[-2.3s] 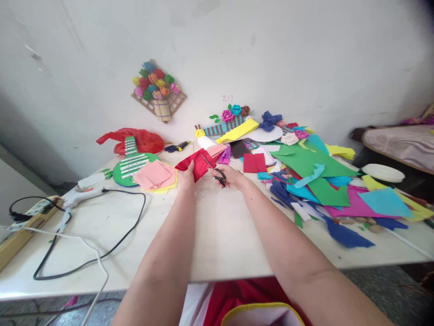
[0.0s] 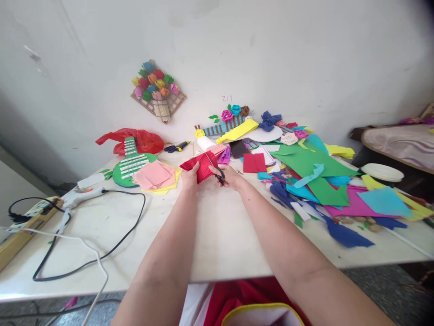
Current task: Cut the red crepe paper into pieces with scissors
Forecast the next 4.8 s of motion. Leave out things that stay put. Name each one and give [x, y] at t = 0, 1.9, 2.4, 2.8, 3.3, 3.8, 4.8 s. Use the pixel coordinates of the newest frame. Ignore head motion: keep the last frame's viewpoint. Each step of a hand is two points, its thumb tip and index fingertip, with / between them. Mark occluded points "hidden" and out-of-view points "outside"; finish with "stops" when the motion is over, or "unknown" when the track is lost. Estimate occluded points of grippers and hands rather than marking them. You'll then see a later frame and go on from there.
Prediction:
black-handled scissors: [218, 172] [218, 170] [219, 170] [218, 169] [220, 170] [219, 169] [224, 157]
right hand: [208, 168]/[216, 176] [208, 167]/[216, 173] [210, 164]/[217, 172] [209, 164]/[217, 173] [211, 164]/[219, 172] [210, 162]/[217, 171] [222, 157]/[219, 163]

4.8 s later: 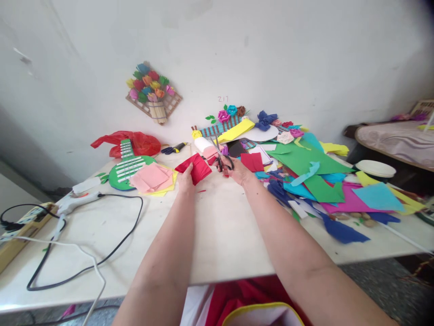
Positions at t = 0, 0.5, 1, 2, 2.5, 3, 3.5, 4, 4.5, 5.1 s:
red crepe paper strip: [195, 168] [191, 167] [189, 166] [190, 166] [189, 165] [194, 165] [203, 167] [210, 169] [207, 167] [211, 168]
black-handled scissors: [221, 158] [217, 169] [209, 167] [207, 159] stops
narrow red crepe paper offcut: [226, 172] [226, 163] [227, 162] [227, 166] [244, 174] [264, 185] stops
left hand: [192, 163]/[189, 162] [187, 162]/[185, 162] [185, 164]/[183, 162] [184, 164]/[183, 161] [184, 162]/[184, 159] [189, 162]/[189, 159] [197, 162]/[197, 161] [202, 162]/[202, 165] [196, 161]/[197, 164] [199, 162]/[198, 163]
right hand: [219, 157]/[216, 164] [214, 172]/[215, 171] [214, 170]/[216, 169] [230, 168]/[224, 166] [213, 191]/[207, 193] [226, 167]/[228, 168] [229, 157]/[228, 166] [221, 166]/[223, 170] [217, 168]/[217, 167] [222, 171]/[221, 158]

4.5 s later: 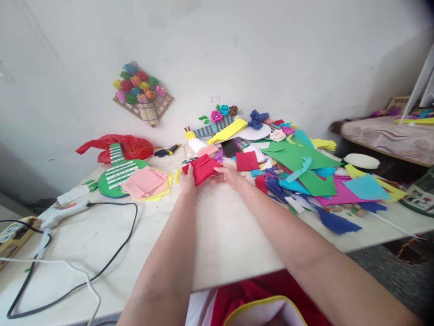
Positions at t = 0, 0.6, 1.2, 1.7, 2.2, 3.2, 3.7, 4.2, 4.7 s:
red crepe paper strip: [203, 168] [207, 169] [211, 170] [210, 169] [207, 168] [215, 170] stops
red crepe paper square: hidden hidden hidden [229, 161] [246, 156] [247, 160] stops
left hand: [191, 163]/[192, 165] [194, 163]/[193, 164] [201, 166]/[201, 165] [196, 167]/[196, 167] [195, 166]/[194, 167] [208, 169]/[202, 164] [203, 173]/[204, 169] [204, 175]/[207, 171] [206, 172]/[205, 167]
right hand: [214, 168]/[213, 168] [218, 171]/[217, 159] [220, 167]/[219, 166] [230, 162]/[229, 155] [241, 160]/[253, 153] unknown

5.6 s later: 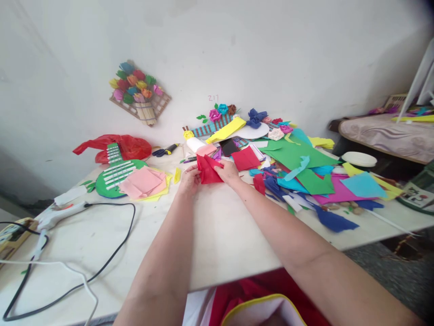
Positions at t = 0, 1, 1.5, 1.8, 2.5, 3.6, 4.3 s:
red crepe paper strip: [209, 169] [205, 174] [205, 173] [206, 173] [216, 171] [213, 170] [220, 169]
left hand: [201, 173]/[201, 166] [188, 169]/[187, 171] [192, 177]/[187, 174] [193, 178]/[188, 173] [183, 175]/[179, 170] [185, 176]/[183, 173] [186, 175]/[183, 173]
right hand: [215, 166]/[214, 166] [217, 171]/[220, 167] [214, 180]/[216, 175] [223, 167]/[222, 165] [243, 164]/[239, 159] [233, 166]/[235, 165] [254, 157]/[256, 151]

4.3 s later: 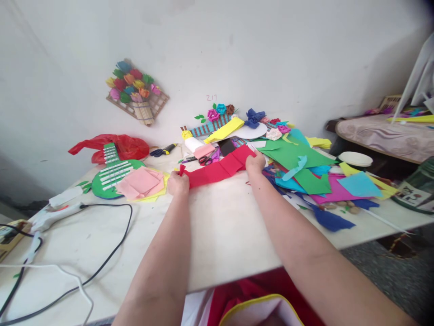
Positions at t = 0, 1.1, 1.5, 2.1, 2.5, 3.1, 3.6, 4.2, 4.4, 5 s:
left hand: [184, 175]/[181, 174] [179, 178]/[181, 177] [173, 173]/[171, 169] [200, 181]/[195, 176] [182, 178]/[182, 172] [187, 193]/[175, 178] [189, 191]/[179, 182] [181, 182]/[180, 183] stops
right hand: [252, 158]/[254, 151] [204, 184]/[206, 178] [197, 187]/[197, 178] [199, 187]/[199, 178] [203, 182]/[203, 174] [198, 186]/[205, 175] unknown

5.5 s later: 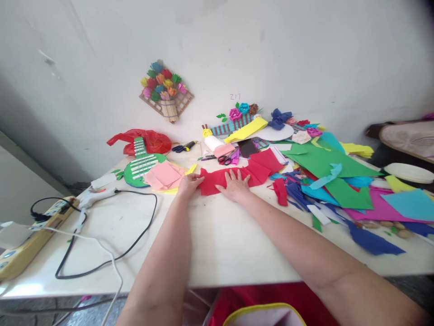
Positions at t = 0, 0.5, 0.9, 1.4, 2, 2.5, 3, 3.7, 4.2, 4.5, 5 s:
pink crepe paper square: [165, 175] [165, 175] [165, 175] [165, 175] [165, 175] [165, 175] [165, 175] [165, 175] [164, 172] [185, 164] [208, 161]
left hand: [205, 178]/[202, 180] [202, 175]/[199, 180] [181, 173]/[179, 169] [196, 178]/[195, 176] [196, 176]/[196, 173] [174, 177]/[172, 172] [170, 177]/[165, 174] [168, 178]/[162, 175] [176, 170]/[166, 164] [212, 166]/[207, 156] [211, 159]/[215, 152]

